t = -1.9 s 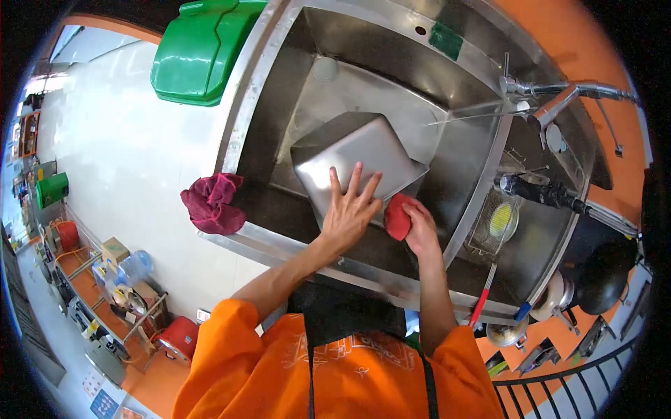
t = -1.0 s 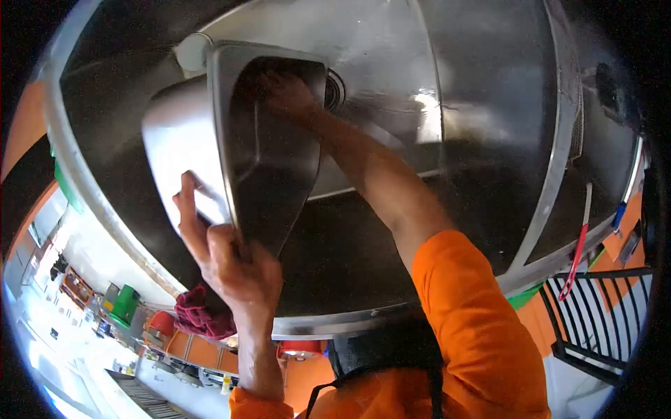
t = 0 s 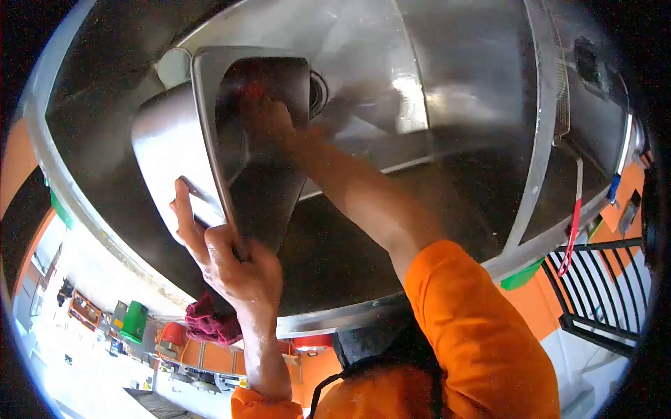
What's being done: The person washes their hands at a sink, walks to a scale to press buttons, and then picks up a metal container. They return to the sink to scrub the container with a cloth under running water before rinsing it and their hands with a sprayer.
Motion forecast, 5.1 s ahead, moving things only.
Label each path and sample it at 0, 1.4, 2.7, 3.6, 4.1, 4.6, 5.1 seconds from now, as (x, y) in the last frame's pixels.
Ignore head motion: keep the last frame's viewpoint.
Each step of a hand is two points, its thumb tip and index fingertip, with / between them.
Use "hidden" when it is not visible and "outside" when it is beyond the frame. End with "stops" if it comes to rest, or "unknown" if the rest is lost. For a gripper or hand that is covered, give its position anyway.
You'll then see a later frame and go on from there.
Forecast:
stainless steel container: (225, 141) (238, 123) (230, 121) (219, 137) (207, 137) (228, 160) (258, 136)
red scouring cloth: (252, 86) (254, 68) (244, 81) (226, 83) (226, 92) (283, 125) (348, 69)
left hand: (232, 230)/(222, 209) (236, 228)/(234, 227) (232, 230)/(231, 230) (228, 235)/(211, 216) (218, 242)/(213, 232) (187, 252)/(175, 199) (189, 177)/(177, 154)
right hand: (250, 114)/(247, 91) (240, 94)/(238, 66) (234, 86)/(237, 72) (228, 97)/(231, 84) (222, 84)/(226, 70) (274, 154)/(270, 143) (334, 91)/(332, 82)

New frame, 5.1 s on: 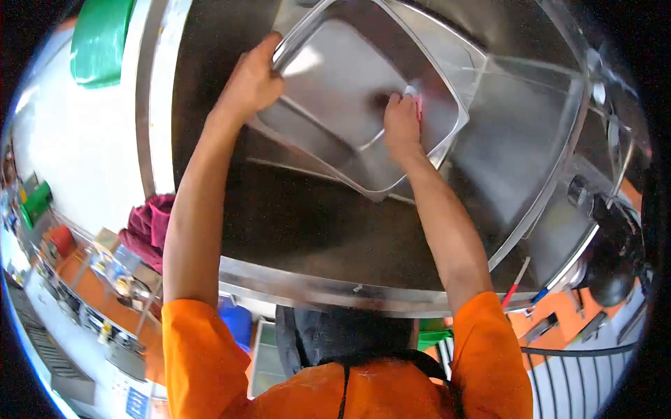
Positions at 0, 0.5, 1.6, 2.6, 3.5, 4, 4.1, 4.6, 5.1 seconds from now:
stainless steel container: (356, 96) (347, 99) (350, 89) (368, 93) (378, 111) (375, 122) (377, 120) (383, 121) (376, 128)
red scouring cloth: (415, 106) (398, 101) (403, 83) (410, 95) (418, 110) (414, 134) (409, 130) (371, 154) (414, 127)
left hand: (269, 76)/(280, 50) (280, 67)/(280, 49) (278, 68)/(276, 53) (293, 69)/(296, 56) (309, 73)/(312, 63) (313, 71)/(318, 62) (314, 72)/(320, 62) (321, 78)/(327, 57) (316, 80)/(319, 66)
right hand: (394, 111)/(397, 105) (405, 105)/(411, 106) (391, 116)/(416, 86) (387, 118)/(420, 100) (399, 107)/(401, 112) (386, 123)/(385, 127) (382, 119)/(386, 126) (359, 167)/(363, 165) (416, 134)/(420, 132)

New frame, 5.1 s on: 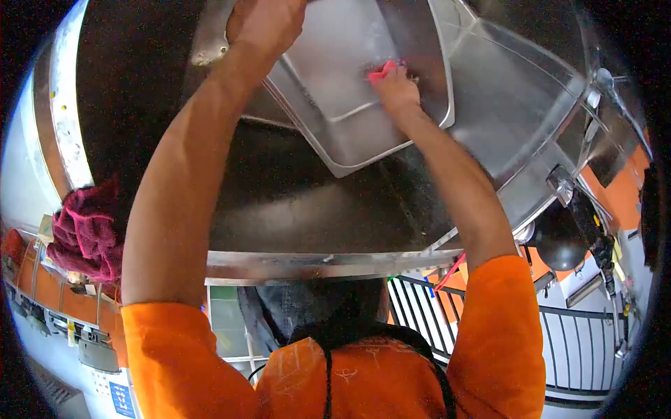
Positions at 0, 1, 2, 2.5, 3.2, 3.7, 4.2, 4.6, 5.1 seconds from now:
stainless steel container: (356, 73) (364, 83) (362, 88) (367, 88) (486, 58) (500, 61) (491, 59) (492, 60) (495, 67)
red scouring cloth: (383, 73) (349, 99) (395, 74) (445, 175) (502, 175) stops
left hand: (287, 9)/outside (290, 15)/outside (285, 19)/outside (259, 63)/(258, 29) (390, 47)/(391, 16) (421, 52)/(429, 23) (404, 44)/(410, 10) (402, 44)/(408, 10) (405, 51)/(413, 26)
right hand: (383, 81)/(387, 79) (354, 107)/(354, 108) (396, 90)/(397, 86) (477, 237)/(477, 223) (623, 120)/(619, 106) (604, 72)/(575, 46) unknown

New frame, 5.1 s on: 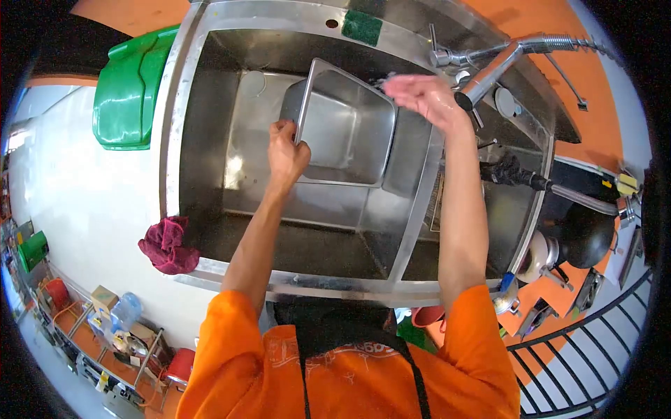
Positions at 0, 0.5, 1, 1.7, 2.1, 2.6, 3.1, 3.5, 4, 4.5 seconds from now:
stainless steel container: (341, 126) (340, 127) (334, 124) (281, 152) (297, 181) (297, 178) (284, 166) (277, 166) (277, 197) (257, 186)
black-handled sprayer: (504, 173) (504, 173) (504, 173) (429, 152) (432, 164) (436, 198) (443, 183) (442, 175) (503, 163) (503, 163)
left hand: (295, 143)/(295, 132) (307, 161)/(307, 160) (303, 166)/(302, 170) (266, 228)/(274, 221) (255, 219)/(258, 201) (268, 222)/(270, 215) (269, 230)/(278, 218) (257, 242)/(271, 228) (247, 256)/(253, 249) (243, 265)/(246, 265)
right hand: (408, 86)/(393, 82) (421, 87)/(406, 81) (409, 125)/(403, 114) (401, 161)/(412, 145) (404, 157)/(408, 167) (410, 200)/(413, 206) (430, 173)/(422, 185) (429, 163)/(421, 170) (425, 97)/(412, 104) (437, 27)/(436, 22)

